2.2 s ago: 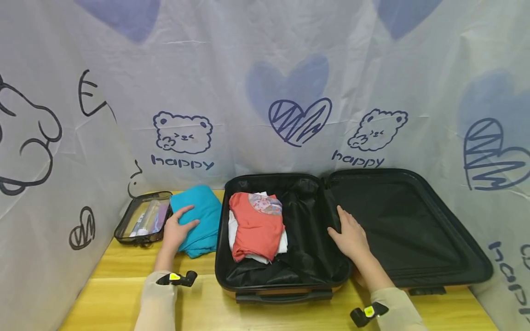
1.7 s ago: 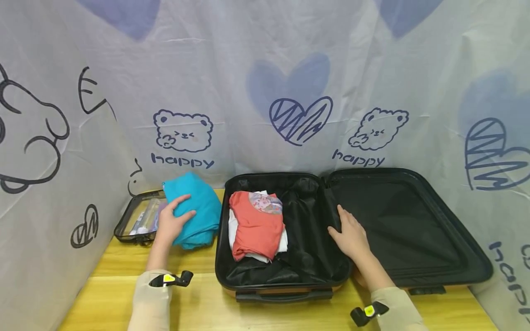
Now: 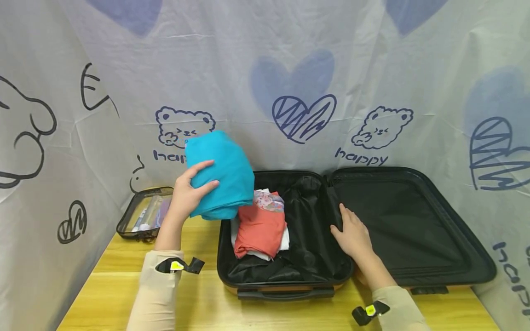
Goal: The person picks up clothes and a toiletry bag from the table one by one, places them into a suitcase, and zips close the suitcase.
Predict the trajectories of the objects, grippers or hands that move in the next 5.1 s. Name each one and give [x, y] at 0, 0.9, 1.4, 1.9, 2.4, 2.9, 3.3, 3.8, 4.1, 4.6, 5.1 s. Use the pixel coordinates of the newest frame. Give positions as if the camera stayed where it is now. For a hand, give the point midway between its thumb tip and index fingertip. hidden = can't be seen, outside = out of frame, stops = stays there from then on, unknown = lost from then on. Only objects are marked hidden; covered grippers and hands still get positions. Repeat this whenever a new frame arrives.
folded turquoise garment: [219, 177] [259, 196] [263, 203] [260, 211] [260, 215] [260, 219] [262, 222] stops
left hand: [217, 171] [256, 190] [259, 196] [258, 199] [257, 202] [256, 206] [260, 210] [256, 209] [255, 210] [259, 212] [264, 222]

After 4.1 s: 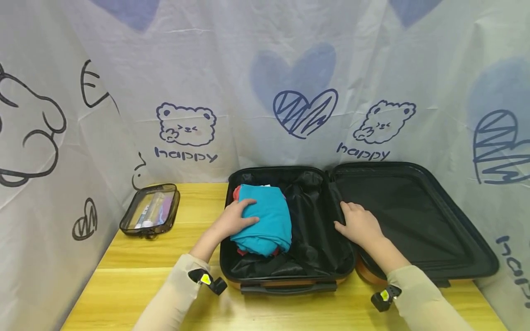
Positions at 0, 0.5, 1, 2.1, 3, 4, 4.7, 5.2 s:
left hand: [256, 207] [261, 208] [266, 218] [229, 210] [162, 218] [153, 212] [147, 204] [144, 206]

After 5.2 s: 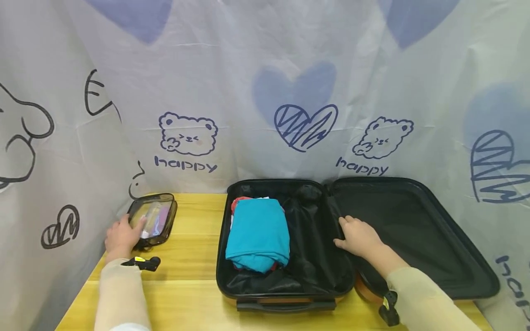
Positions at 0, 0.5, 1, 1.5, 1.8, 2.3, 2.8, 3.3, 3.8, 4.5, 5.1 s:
clear toiletry bag with black trim: [151, 221] [150, 220] [152, 220] [153, 223] [154, 224] [153, 225] [154, 224] [154, 224] [155, 219] [168, 213] [170, 212]
left hand: [141, 213] [141, 214] [143, 213] [145, 217] [145, 217] [145, 218] [147, 222] [147, 219] [145, 212] [153, 204] [158, 200]

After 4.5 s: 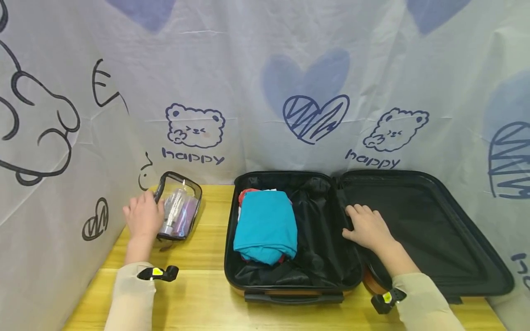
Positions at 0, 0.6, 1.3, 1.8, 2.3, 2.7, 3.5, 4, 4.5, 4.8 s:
clear toiletry bag with black trim: [176, 207] [179, 206] [188, 196] [204, 183] [229, 176] [247, 176] [275, 187] [293, 190] [306, 193] [314, 199]
left hand: [162, 197] [166, 193] [175, 183] [191, 172] [214, 164] [230, 165] [259, 176] [277, 178] [291, 179] [299, 184]

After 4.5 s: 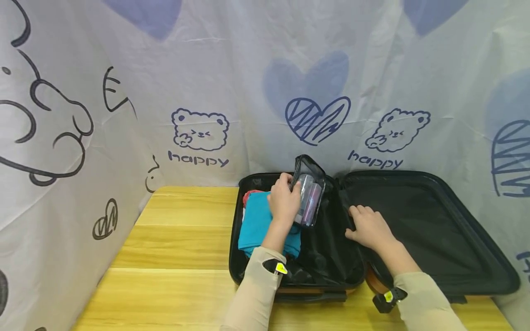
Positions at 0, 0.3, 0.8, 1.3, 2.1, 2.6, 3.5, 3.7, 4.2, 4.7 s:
clear toiletry bag with black trim: [308, 193] [317, 198] [318, 207] [319, 217] stops
left hand: [293, 179] [302, 184] [305, 192] [301, 200] [317, 207] [318, 207] [318, 207] [319, 203] [317, 188] [299, 182]

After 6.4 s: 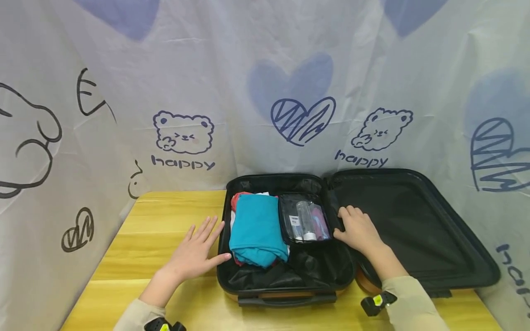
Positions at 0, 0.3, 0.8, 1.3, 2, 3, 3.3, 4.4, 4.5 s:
black-lined suitcase lid: [407, 230] [407, 230] [407, 230] [407, 230] [407, 230] [409, 230] [411, 225] [420, 202] [419, 198]
right hand: [333, 222] [333, 221] [333, 222] [356, 226] [442, 251] [434, 267] unknown

